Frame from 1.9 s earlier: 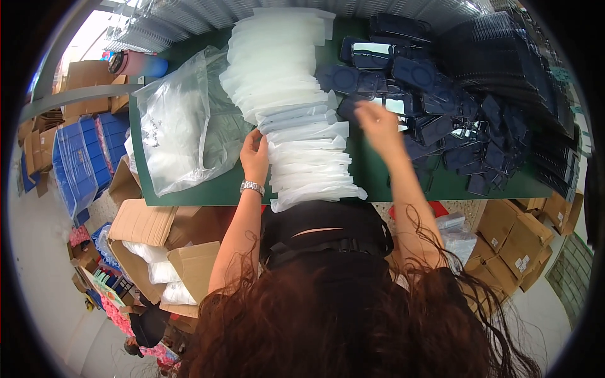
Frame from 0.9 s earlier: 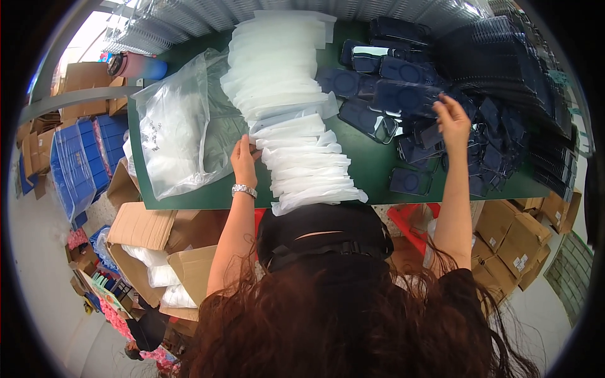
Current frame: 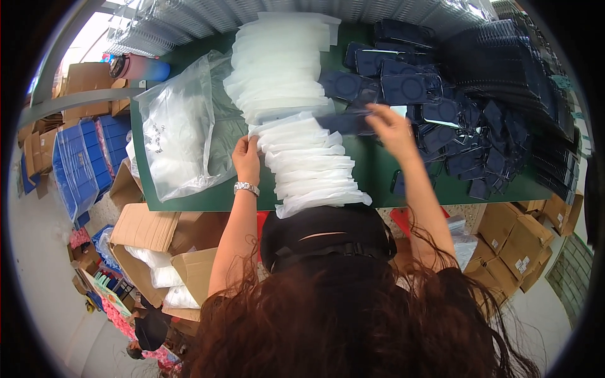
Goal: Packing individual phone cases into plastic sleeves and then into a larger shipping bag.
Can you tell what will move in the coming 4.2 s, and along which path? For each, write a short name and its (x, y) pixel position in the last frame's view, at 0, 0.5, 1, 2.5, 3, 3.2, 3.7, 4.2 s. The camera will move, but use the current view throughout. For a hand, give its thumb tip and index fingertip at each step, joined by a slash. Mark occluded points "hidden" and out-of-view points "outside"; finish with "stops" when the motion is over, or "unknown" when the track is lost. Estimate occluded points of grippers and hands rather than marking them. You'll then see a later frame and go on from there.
dark blue phone case: (344, 123) (412, 82) (412, 82) hidden hidden hidden hidden hidden
dark blue phone case: hidden (292, 113) (295, 121) (407, 85) (407, 85) (407, 85) (407, 85) hidden
dark blue phone case: hidden hidden hidden (296, 123) (299, 122) (300, 114) (346, 117) (389, 93)
left hand: (254, 136)/(258, 137) (254, 127)/(252, 125) (254, 130)/(257, 132) (262, 134)/(262, 126) (253, 131)/(253, 132) (255, 129)/(254, 130) (247, 132)/(249, 132) (301, 215)/(306, 183)
right hand: (371, 117)/(370, 106) (373, 93)/(373, 86) (323, 127)/(325, 124) (324, 126)/(326, 119) (328, 129)/(332, 121) (359, 122)/(359, 117) (363, 114)/(362, 103) (351, 163)/(352, 131)

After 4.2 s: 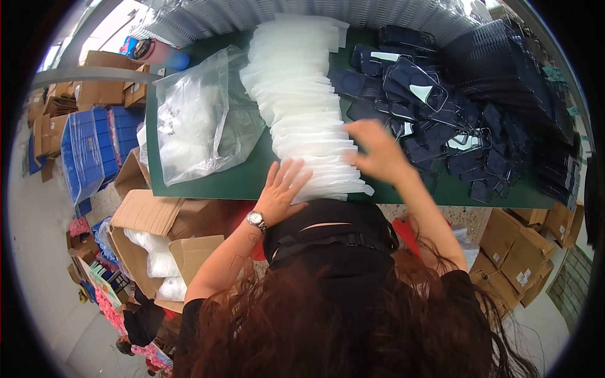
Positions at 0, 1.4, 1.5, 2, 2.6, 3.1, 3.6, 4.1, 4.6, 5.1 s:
large clear plastic bag of empty sleeves: (203, 118) (203, 118) (203, 118) (203, 118) (203, 118) (203, 118) (203, 118) (203, 118) (197, 122) (180, 131)
bunch of white plastic sleeves: (320, 165) (322, 164) (319, 165) (314, 164) (313, 157) (312, 152) (311, 148) (303, 155) (285, 149) (196, 149)
left hand: (304, 202)/(311, 169) (323, 187)/(317, 148) (317, 188)/(310, 149) (309, 194)/(309, 153) (308, 170)/(306, 129) (314, 167)/(309, 131) (314, 163)/(303, 126) (296, 159)/(282, 128) (193, 148)/(193, 146) (163, 162)/(169, 156)
right hand: (356, 150)/(357, 120) (331, 183)/(321, 151) (346, 172)/(355, 138) (322, 180)/(343, 142) (308, 168)/(318, 127) (327, 165)/(316, 128) (322, 166)/(309, 126) (318, 168)/(301, 125) (297, 169)/(286, 121) (207, 145)/(184, 131)

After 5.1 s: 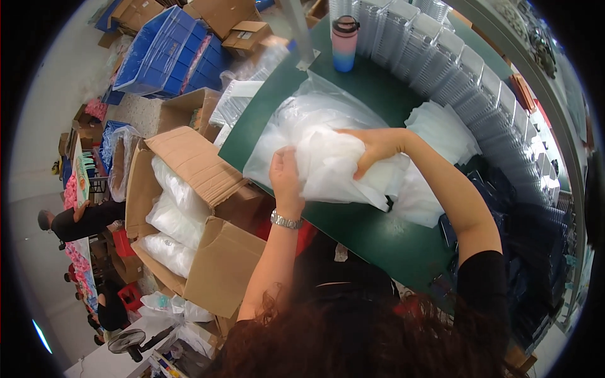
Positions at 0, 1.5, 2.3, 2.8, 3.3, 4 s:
large clear plastic bag of empty sleeves: (310, 128) (320, 128) (320, 128) (303, 112) (266, 129) (319, 100)
bunch of white plastic sleeves: (423, 184) (417, 175) (407, 161) (353, 171) (278, 134) hidden
left hand: (290, 148)/(297, 147) (390, 213)/(411, 196) (396, 182)/(403, 147) (286, 146)/(287, 142) (298, 152)/(302, 140) (312, 159)/(301, 137)
right hand: (361, 178)/(331, 138) (427, 152)/(437, 133) (412, 187)/(421, 147) (390, 203)/(369, 141) (281, 144)/(274, 105) (354, 140)/(352, 126)

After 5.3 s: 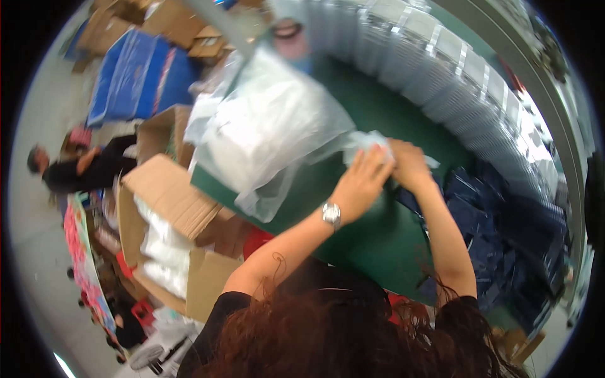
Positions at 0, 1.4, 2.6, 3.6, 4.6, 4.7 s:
large clear plastic bag of empty sleeves: (268, 128) (237, 176) (325, 203) (343, 285) (345, 275) (343, 271)
left hand: (374, 185)/(385, 160) (210, 241)/(207, 226) (287, 260)/(278, 248) (256, 295)/(260, 290) (243, 270)/(248, 260) (246, 265)/(251, 261)
right hand: (390, 164)/(391, 143) (265, 171)/(252, 156) (378, 256)/(391, 228) (428, 307)/(428, 303) (441, 301)/(433, 298) (447, 288)/(437, 288)

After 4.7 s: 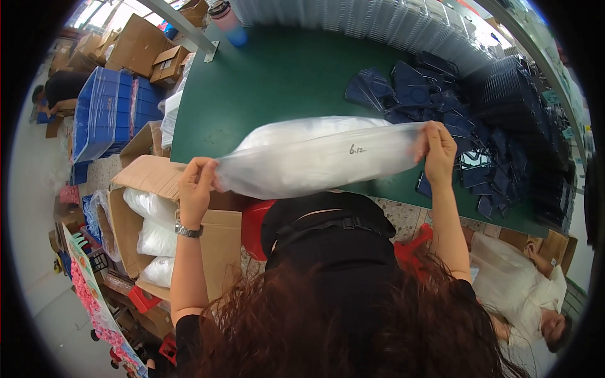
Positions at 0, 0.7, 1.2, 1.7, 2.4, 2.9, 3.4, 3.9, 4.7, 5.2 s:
large clear plastic bag of empty sleeves: (317, 156) (326, 172) (321, 167) (142, 211) (147, 240) stops
left hand: (217, 165)/(222, 163) (265, 179)/(261, 188) (281, 194)/(289, 182) (145, 287)/(136, 275) (250, 201)/(253, 197) (284, 168)/(285, 155) (290, 174)/(284, 151) (304, 186)/(291, 177) (356, 209)/(350, 196) (401, 242)/(399, 230)
right hand: (428, 127)/(418, 133) (380, 155)/(377, 163) (380, 158)/(375, 161) (194, 156)/(185, 155) (354, 194)/(356, 195) (357, 205)/(361, 205) (412, 238)/(404, 237) (435, 298)/(423, 291) (439, 302)/(434, 297) (439, 314)/(437, 310)

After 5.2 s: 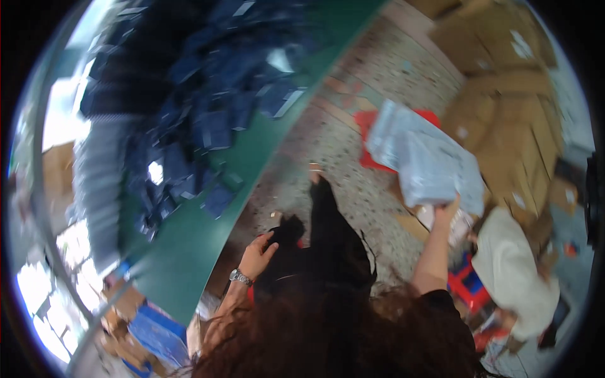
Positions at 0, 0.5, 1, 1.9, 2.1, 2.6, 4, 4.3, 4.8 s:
plastic pack of sleeved phone cases: (438, 168) (400, 237) (231, 257) (152, 315) (143, 311) (139, 309) (134, 319) (148, 308) (142, 314)
left hand: (277, 247)/(272, 234) (382, 231)/(375, 227) (254, 262)/(228, 226) (178, 290)/(174, 297) (173, 291)/(168, 297) (170, 291)/(162, 295) (164, 304)/(156, 302) (187, 295)/(188, 290) (178, 299)/(168, 304)
right hand: (456, 190)/(452, 185) (414, 267)/(407, 261) (314, 231)/(314, 194) (189, 285)/(187, 285) (191, 286)/(189, 286) (169, 285)/(167, 276) (145, 265)/(150, 261) (145, 268)/(147, 271) (153, 276)/(149, 281)

